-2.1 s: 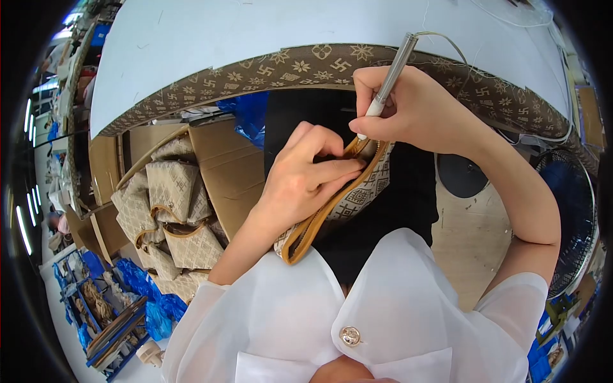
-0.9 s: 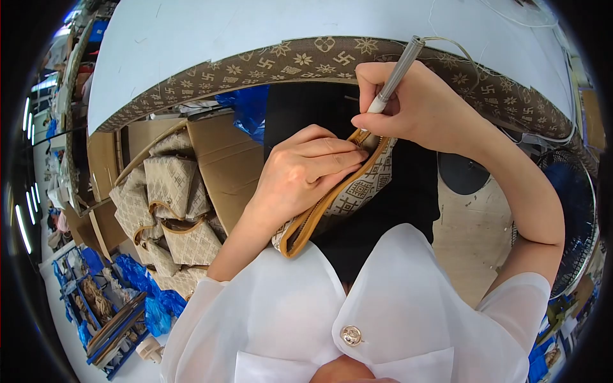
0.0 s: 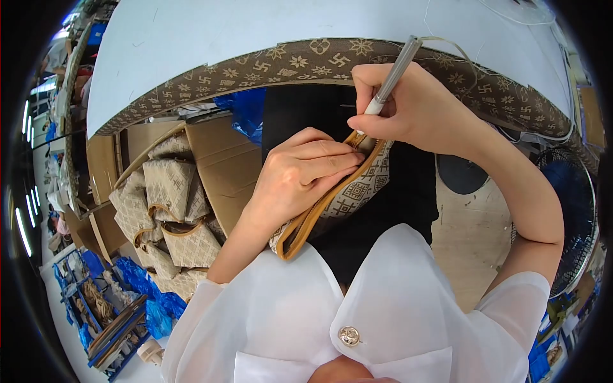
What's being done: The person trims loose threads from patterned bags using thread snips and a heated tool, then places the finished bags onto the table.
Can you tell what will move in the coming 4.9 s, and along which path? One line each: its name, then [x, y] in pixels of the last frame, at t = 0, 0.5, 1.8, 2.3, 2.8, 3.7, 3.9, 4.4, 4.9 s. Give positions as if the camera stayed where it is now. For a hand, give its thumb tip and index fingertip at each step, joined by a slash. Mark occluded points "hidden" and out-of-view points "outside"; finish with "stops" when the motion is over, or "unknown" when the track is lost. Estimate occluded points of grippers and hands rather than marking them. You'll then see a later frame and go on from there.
silver corded heated pen tool: [392, 81] [389, 89] [387, 87] [388, 87] [388, 86] [503, 55] [504, 79] [532, 97] [399, 92]
beige patterned bag with tan trim: [336, 196] [334, 198] hidden hidden [334, 197] [324, 171] stops
right hand: [358, 125]/[379, 115] [354, 129]/[373, 120] [355, 130]/[376, 120] [355, 132]/[377, 119] [357, 132]/[378, 119] [496, 31]/[484, 28] [498, 52]/[490, 41] [542, 81]/[530, 55] [401, 182]/[399, 19]

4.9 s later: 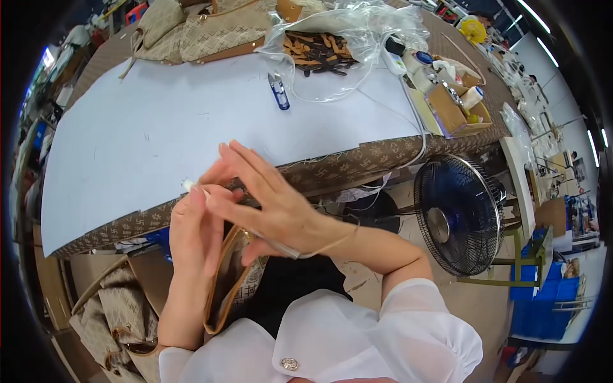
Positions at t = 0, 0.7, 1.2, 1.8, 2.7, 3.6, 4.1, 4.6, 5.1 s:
silver corded heated pen tool: [239, 220] hidden hidden hidden [391, 107] stops
beige patterned bag with tan trim: [235, 278] [151, 262] [148, 294] hidden hidden hidden hidden hidden hidden
blue-handled thread snips: [279, 92] [279, 92] [279, 92] [279, 92] [279, 92] [263, 117] [157, 264] [162, 267] [156, 275]
beige patterned bag with short tan tab: [228, 34] [228, 34] [228, 34] [228, 34] [228, 34] [129, 192] [192, 288] [193, 286] [186, 289]
left hand: [204, 199]/[236, 180] [124, 291]/[126, 268] [130, 326]/[129, 311] unknown
right hand: [247, 264]/[213, 200] [357, 42]/[364, 41] [337, 34]/[337, 27] [310, 44]/[320, 42] [317, 81]/[323, 74] [260, 112]/[250, 103] [161, 269]/[132, 248] [168, 268]/[141, 252] [163, 277]/[137, 264]

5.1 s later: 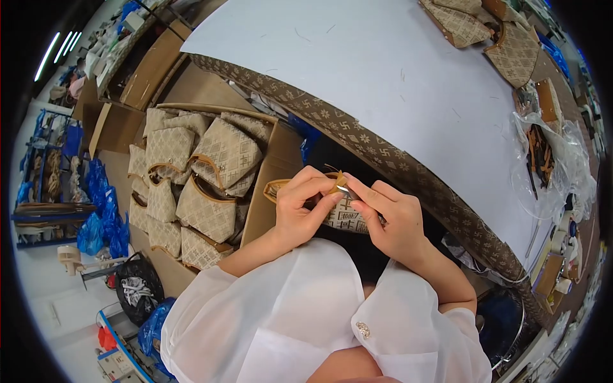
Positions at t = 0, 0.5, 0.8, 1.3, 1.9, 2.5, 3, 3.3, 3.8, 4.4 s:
blue-handled thread snips: [349, 192] [353, 200] [354, 198] [366, 199] [378, 230] [388, 217] [384, 220] [391, 221] [386, 221] [390, 213]
beige patterned bag with short tan tab: [333, 208] [319, 201] [304, 190] [319, 206] [310, 240] [318, 245] [318, 252] stops
left hand: [337, 194]/[338, 186] [336, 197]/[338, 185] [335, 197]/[336, 187] [324, 175]/[335, 151] [348, 192]/[362, 195] [373, 207]/[366, 202] [373, 213]/[370, 207] [364, 207]/[362, 202] [360, 224]/[355, 218] [363, 212]/[359, 211]
right hand: [359, 202]/[351, 175] [361, 206]/[351, 180] [363, 205]/[355, 188] [346, 199]/[366, 190] [367, 228]/[365, 207] [390, 212]/[380, 205] [387, 222]/[381, 213] [392, 222]/[373, 216] [396, 224]/[379, 207] [392, 223]/[377, 205]

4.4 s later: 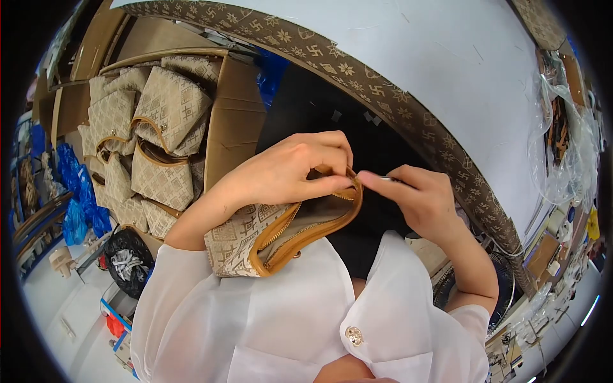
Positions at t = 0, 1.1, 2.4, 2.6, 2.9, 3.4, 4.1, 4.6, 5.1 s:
blue-handled thread snips: [383, 180] [363, 187] [355, 226] [354, 228] [360, 224] [344, 181] [281, 42] [205, 89] hidden
beige patterned bag with short tan tab: [283, 227] [283, 225] [297, 160] [294, 159] [291, 153] [294, 150] [238, 124] [43, 113] hidden
left hand: [346, 184]/[339, 179] [341, 188]/[334, 181] [296, 194]/[293, 176] [294, 192]/[287, 178] [293, 181]/[290, 173] [307, 178]/[306, 166] [237, 205]/[207, 134] [56, 122]/[56, 125] [96, 21]/[93, 24]
right hand: [386, 196]/[366, 172] [378, 197]/[367, 165] [348, 187]/[338, 180] [347, 192]/[337, 184] [345, 192]/[340, 182] [354, 191]/[380, 181] [262, 60]/[247, 53] [190, 98]/[184, 99] [327, 142]/[323, 143]

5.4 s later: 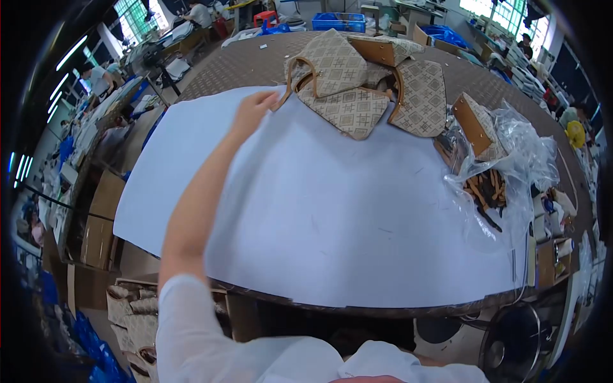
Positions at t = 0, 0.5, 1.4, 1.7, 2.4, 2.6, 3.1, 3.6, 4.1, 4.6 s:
blue-handled thread snips: hidden hidden hidden [321, 372] [318, 369] [318, 370] [326, 371] [300, 368] [311, 364] [318, 374]
beige patterned bag with long tan strip: [329, 63] [255, 118] outside outside [308, 378] [310, 378] outside outside outside [309, 373]
beige patterned bag with tan trim: [351, 111] [346, 150] [282, 244] stops
left hand: [273, 95]/[275, 97] [212, 146]/[221, 128] [302, 378]/[299, 372] [307, 375]/[308, 371] [308, 374]/[306, 368] [307, 373]/[306, 367] [292, 367]/[290, 368] [270, 372]/[272, 367] [265, 365]/[266, 361] [308, 361]/[307, 351]
right hand: [337, 338]/[333, 340] [350, 344]/[345, 342] [332, 382]/[318, 369] [331, 373]/[318, 362] [327, 371]/[315, 361] [327, 371]/[317, 363] [324, 378]/[314, 366] [305, 371]/[299, 364] [304, 373]/[298, 364] [312, 371]/[322, 366]

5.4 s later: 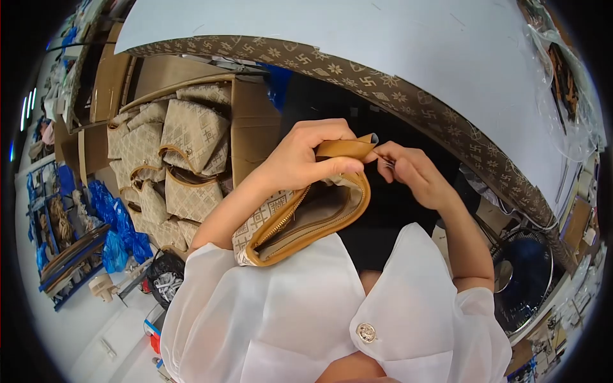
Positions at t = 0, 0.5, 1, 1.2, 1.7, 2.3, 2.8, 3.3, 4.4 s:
blue-handled thread snips: [388, 163] [377, 160] [380, 158] [384, 158] [388, 160] [389, 164] [386, 173] [380, 172] [394, 218]
beige patterned bag with long tan strip: [301, 213] [309, 203] [309, 206] [308, 211] [310, 216] [299, 208] [299, 209] [296, 209] [303, 221]
left hand: [353, 160]/[350, 152] [361, 150]/[356, 144] [361, 150]/[357, 144] [364, 152]/[355, 147] [365, 149]/[358, 140] [339, 160]/[339, 152] [336, 169]/[338, 161] [325, 165]/[339, 145] [354, 187]/[355, 170]
right hand: [379, 165]/[371, 160] [377, 160]/[364, 162] [382, 163]/[377, 164] [381, 165]/[381, 165] [386, 168]/[395, 163] [363, 186]/[369, 178] [365, 187]/[368, 165] [375, 181]/[365, 156] [385, 210]/[370, 202]

